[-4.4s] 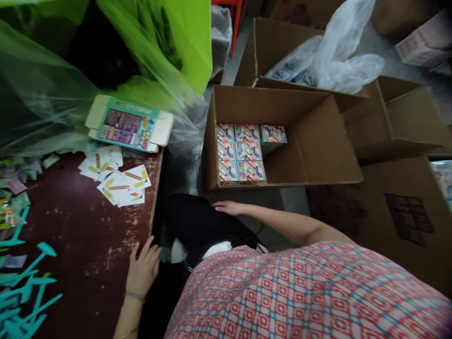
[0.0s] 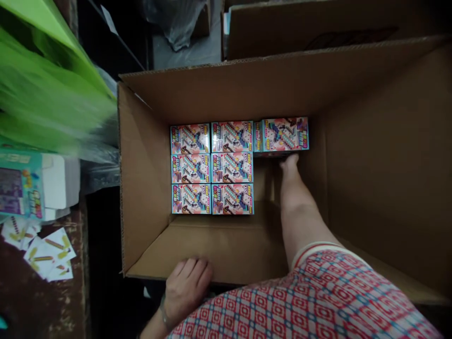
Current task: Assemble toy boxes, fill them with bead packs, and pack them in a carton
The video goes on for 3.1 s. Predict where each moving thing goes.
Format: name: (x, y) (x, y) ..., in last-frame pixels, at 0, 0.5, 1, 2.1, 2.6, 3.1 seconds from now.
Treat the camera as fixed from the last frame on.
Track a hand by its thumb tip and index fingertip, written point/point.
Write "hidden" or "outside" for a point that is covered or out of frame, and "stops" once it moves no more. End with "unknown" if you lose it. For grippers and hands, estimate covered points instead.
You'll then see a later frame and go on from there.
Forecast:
open brown cardboard carton: (275, 169) (260, 174) (240, 185) (225, 192) (223, 211) (158, 257)
closed colorful toy box: hidden hidden hidden (268, 140) (264, 151) hidden
left hand: (203, 274)/(212, 266) (206, 272)/(210, 269) (206, 274)/(205, 278) (206, 277)/(206, 277) (205, 288)/(205, 282) outside

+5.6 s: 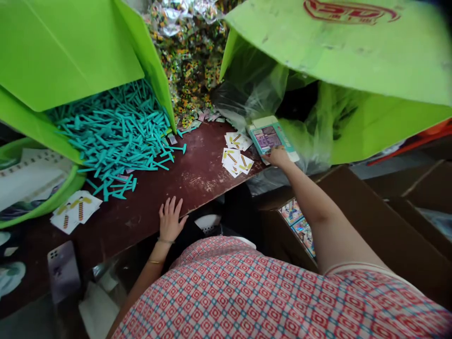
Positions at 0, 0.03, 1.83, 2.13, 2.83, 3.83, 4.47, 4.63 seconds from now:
teal and purple toy box with flaps: (271, 138) (271, 138) (202, 207) (197, 218) (199, 216) (196, 219) (171, 189) (170, 188)
left hand: (185, 213)/(182, 199) (185, 213)/(181, 199) (185, 178)/(182, 174) (174, 189)/(180, 182) (178, 191)/(180, 193) (167, 207)/(174, 205) (198, 198)/(190, 183) (200, 195)/(194, 180)
right hand: (263, 155)/(274, 149) (264, 154)/(274, 149) (206, 172)/(204, 168) (192, 187)/(184, 187) (191, 187)/(186, 188) (197, 208)/(191, 195) (211, 178)/(215, 166) (210, 194)/(210, 181)

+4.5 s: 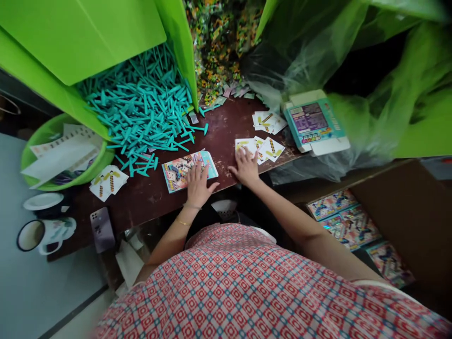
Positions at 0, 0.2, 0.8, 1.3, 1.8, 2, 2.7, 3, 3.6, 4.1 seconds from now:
teal and purple toy box with flaps: (189, 170) (188, 169) (189, 184) (176, 178) (160, 180) (155, 180) (154, 199) (139, 207) (129, 208) (155, 187)
white pickaxe picture card: hidden (272, 149) (266, 162) (269, 140) (247, 158) (255, 160) hidden hidden hidden hidden
left hand: (216, 182)/(208, 166) (218, 179)/(212, 162) (216, 205)/(214, 192) (174, 188)/(180, 178) unknown
right hand: (231, 162)/(236, 149) (228, 179)/(229, 165) (267, 175)/(268, 165) (276, 145)/(282, 153) (252, 159)/(252, 162) (255, 154)/(255, 156) (179, 181)/(173, 176) (172, 161)/(169, 163) (152, 157)/(155, 157) (202, 135)/(196, 135)

